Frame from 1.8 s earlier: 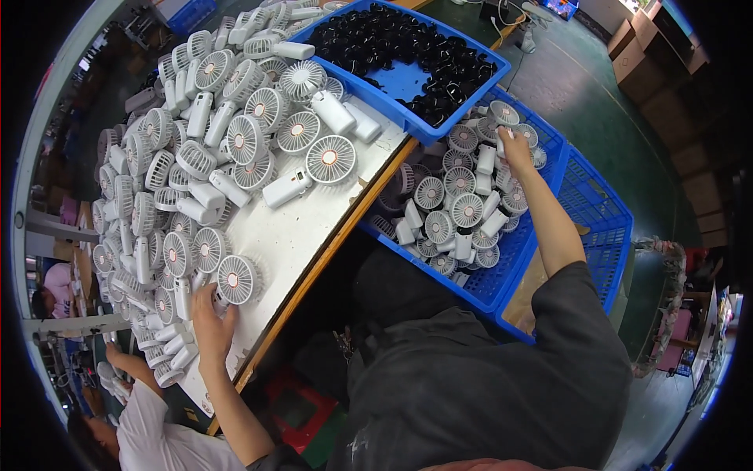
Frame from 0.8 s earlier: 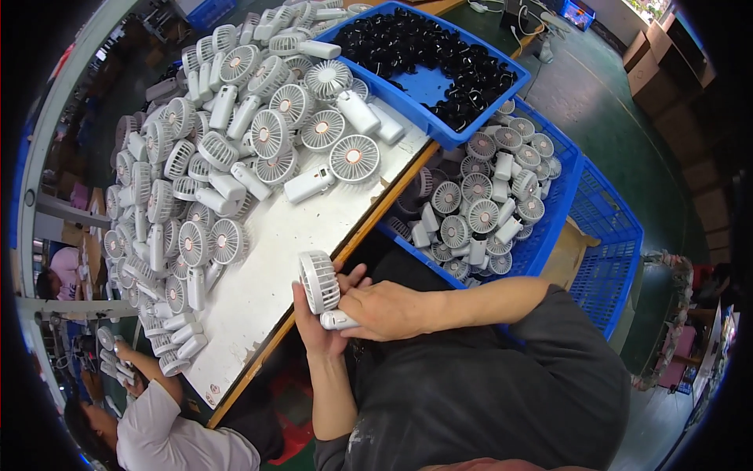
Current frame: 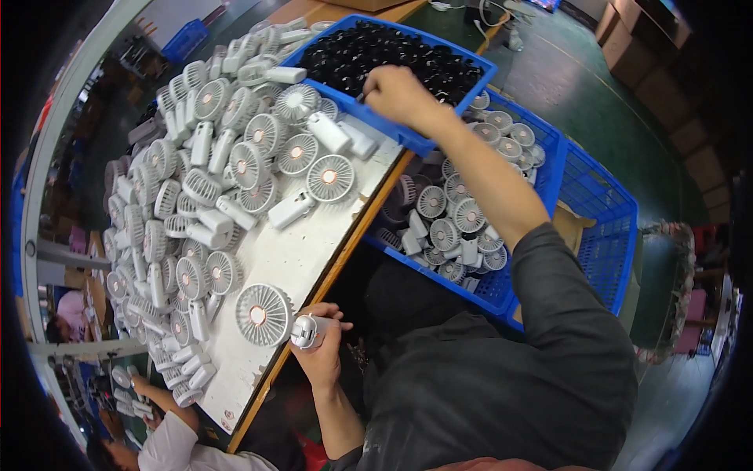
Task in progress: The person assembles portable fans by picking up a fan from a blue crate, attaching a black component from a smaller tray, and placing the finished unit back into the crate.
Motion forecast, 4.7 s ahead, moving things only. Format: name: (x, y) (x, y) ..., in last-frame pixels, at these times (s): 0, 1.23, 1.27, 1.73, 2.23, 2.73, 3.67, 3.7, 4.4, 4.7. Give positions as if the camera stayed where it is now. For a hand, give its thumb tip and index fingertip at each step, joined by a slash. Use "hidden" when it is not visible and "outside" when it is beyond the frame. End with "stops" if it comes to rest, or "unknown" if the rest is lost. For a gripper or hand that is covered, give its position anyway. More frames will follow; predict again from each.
white handheld fan: (277, 319) (386, 267) (390, 258) (540, 147) stops
white handheld fan: (194, 287) (194, 287) (194, 287) (194, 287) (268, 325) (309, 299) (276, 334) stops
small black plastic clip: hidden hidden hidden hidden hidden hidden (328, 304) (329, 303) (289, 334) (304, 337)
left hand: (339, 322)/(326, 308) (391, 297)/(339, 260) (406, 295)/(327, 251) (203, 312)/(180, 303) (285, 339)/(261, 314) (330, 321)/(345, 279) (325, 316)/(309, 310) (325, 317)/(310, 310) (325, 341)/(331, 325) (289, 331)/(316, 301)
right hand: (369, 103)/(366, 102) (385, 312)/(373, 275) (396, 305)/(384, 271) (529, 166)/(536, 163) (392, 302)/(378, 276) (343, 263)/(350, 250) (340, 320)/(330, 310) (339, 319)/(329, 310) (309, 330)/(287, 323) (326, 345)/(290, 327)

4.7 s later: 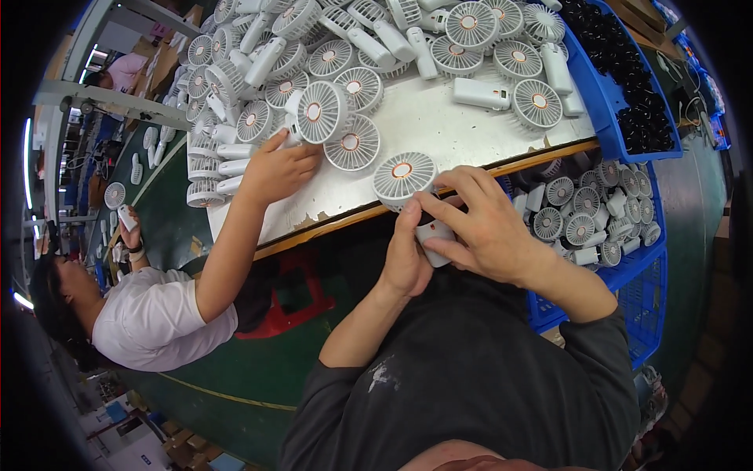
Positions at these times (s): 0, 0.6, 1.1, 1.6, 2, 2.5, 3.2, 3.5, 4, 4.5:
white handheld fan: (414, 198) (548, 212) (633, 227) (629, 227) hidden hidden hidden hidden hidden hidden
white handheld fan: (314, 117) (314, 117) (324, 192) (379, 248) (439, 246) (485, 224) (373, 213) (354, 213) (346, 207) (341, 209)
small black plastic clip: hidden hidden hidden hidden hidden hidden hidden hidden (452, 207) (430, 210)
left hand: (405, 198)/(448, 189) (345, 194)/(292, 162) (319, 211)/(289, 178) (329, 280)/(298, 224) (379, 246)/(378, 201) (371, 237)/(440, 195) (437, 259)/(438, 241) (433, 246)/(433, 229) (437, 230)/(430, 199) (429, 225)/(424, 207)
right hand: (437, 241)/(423, 196) (532, 242)/(529, 219) (614, 237)/(616, 235) (565, 218)/(564, 200) (473, 254)/(460, 225) (443, 292)/(437, 260) (585, 78)/(582, 70) (595, 63)/(596, 64) (455, 218)/(459, 217) (435, 226)/(437, 211)

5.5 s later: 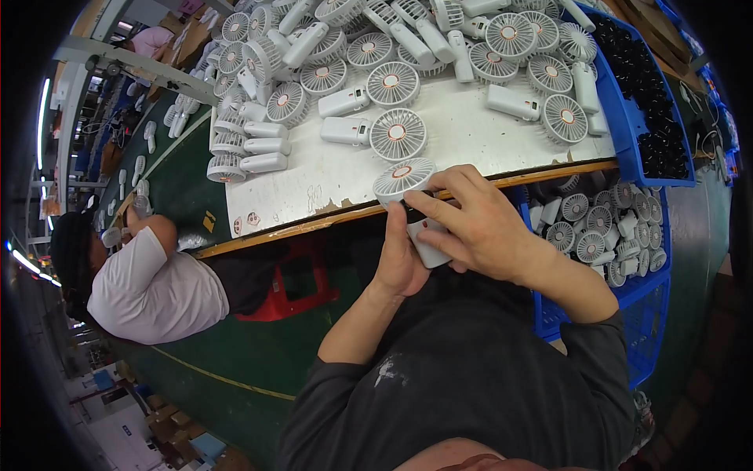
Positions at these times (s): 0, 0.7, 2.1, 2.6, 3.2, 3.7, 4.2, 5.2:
white handheld fan: (412, 200) (624, 220) hidden hidden hidden hidden hidden hidden
white handheld fan: (241, 166) (241, 166) (419, 222) (441, 243) (423, 190) (384, 192) (393, 199) (469, 249)
left hand: (383, 199)/(441, 190) (211, 174)/(197, 177) (454, 228)/(423, 160) (439, 201)/(470, 203) (471, 261)/(473, 232) (472, 237)/(469, 213) (480, 248)/(478, 230) (513, 285)/(511, 250)
right hand: (432, 235)/(413, 200) (593, 231)/(601, 220) (476, 273)/(480, 232) (462, 292)/(472, 270) (620, 117)/(614, 111) (629, 93)/(632, 90) (496, 268)/(489, 255) (499, 292)/(513, 263)

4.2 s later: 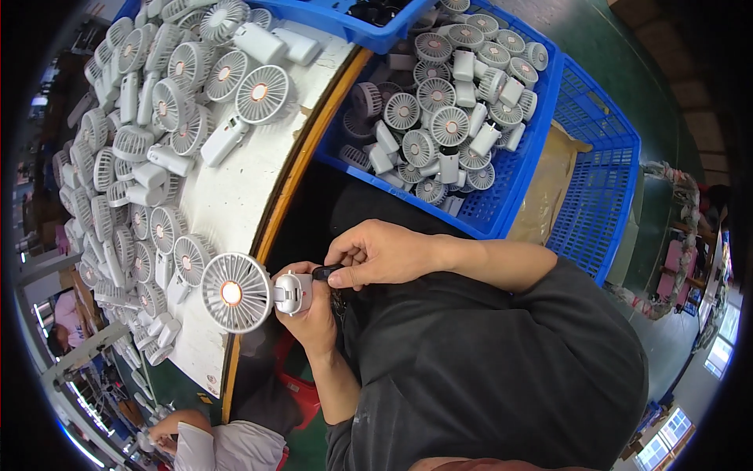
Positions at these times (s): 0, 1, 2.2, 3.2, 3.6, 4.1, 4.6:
white handheld fan: (252, 293) (337, 265) hidden hidden hidden hidden hidden
white handheld fan: (161, 344) (161, 344) (161, 344) (218, 332) (283, 342) (236, 345) (234, 337)
left hand: (321, 276)/(303, 267) (384, 271)/(359, 239) (213, 341)/(189, 341) (201, 343)/(181, 344) (231, 343)/(246, 303) (285, 367)/(257, 337) (277, 345)/(266, 330)
right hand: (337, 288)/(332, 275) (382, 285)/(368, 251) (466, 209)/(464, 194) (312, 323)/(275, 287) (323, 364)/(305, 344) (288, 1)/outside outside

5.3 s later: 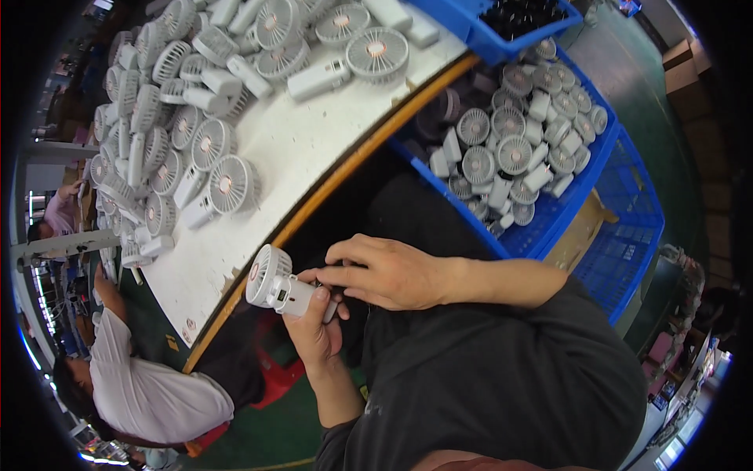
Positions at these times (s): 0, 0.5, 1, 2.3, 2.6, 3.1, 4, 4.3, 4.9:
white handheld fan: (282, 286) (339, 318) (328, 306) (499, 199) hidden hidden hidden hidden hidden
white handheld fan: (145, 251) (145, 251) (145, 251) (145, 251) (148, 251) (236, 269) (300, 253) (265, 275) (273, 253)
small black plastic clip: (321, 283) (327, 318) (329, 306) hidden hidden hidden hidden hidden hidden
left hand: (322, 291)/(311, 271) (364, 334)/(379, 302) (308, 298)/(342, 262) (187, 285)/(159, 284) (132, 249)/(132, 278) (231, 271)/(175, 269) (330, 305)/(348, 223) (333, 304)/(321, 272) (335, 259)/(322, 238)
right hand: (351, 295)/(330, 280) (353, 318)/(329, 309) (354, 318)/(320, 297) (497, 230)/(495, 211) (454, 230)/(447, 209) (318, 301)/(285, 253) (359, 291)/(362, 262) outside (380, 38)/(369, 37)

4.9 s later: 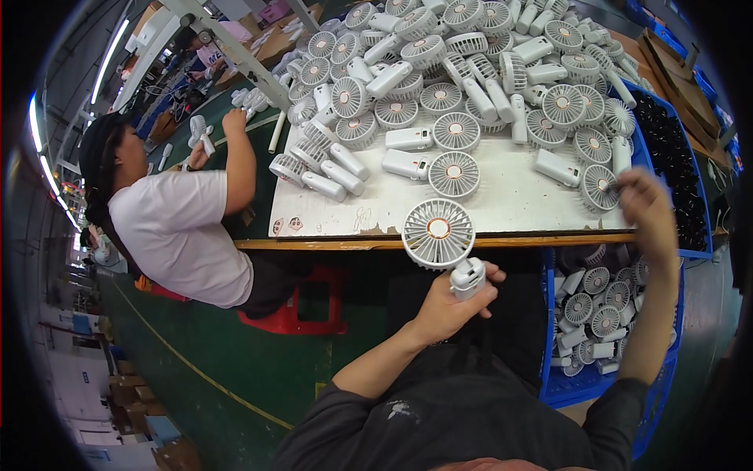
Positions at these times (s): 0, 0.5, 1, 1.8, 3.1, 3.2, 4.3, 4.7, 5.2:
white handheld fan: (446, 245) (443, 253) (466, 270) (546, 287) (570, 322) (569, 319) hidden hidden hidden
white handheld fan: (439, 172) (439, 172) (439, 172) (439, 172) (439, 172) (439, 172) (464, 260) (492, 244) (460, 243)
small black plastic clip: (612, 186) (504, 276) (465, 282) (522, 317) hidden hidden hidden hidden hidden
left hand: (494, 291)/(495, 269) (493, 298)/(492, 274) (459, 296)/(498, 299) (497, 320)/(493, 280) (412, 228)/(387, 190) (418, 222)/(386, 181) (442, 221)/(475, 214) (508, 296)/(524, 262) (492, 302)/(498, 283)
right hand: (624, 194)/(618, 185) (498, 294)/(509, 282) (483, 300)/(472, 271) (503, 321)/(502, 293) (561, 345)/(569, 331) (558, 343)/(566, 328) (485, 321)/(494, 289) (621, 227)/(621, 220) (669, 218)/(669, 211)

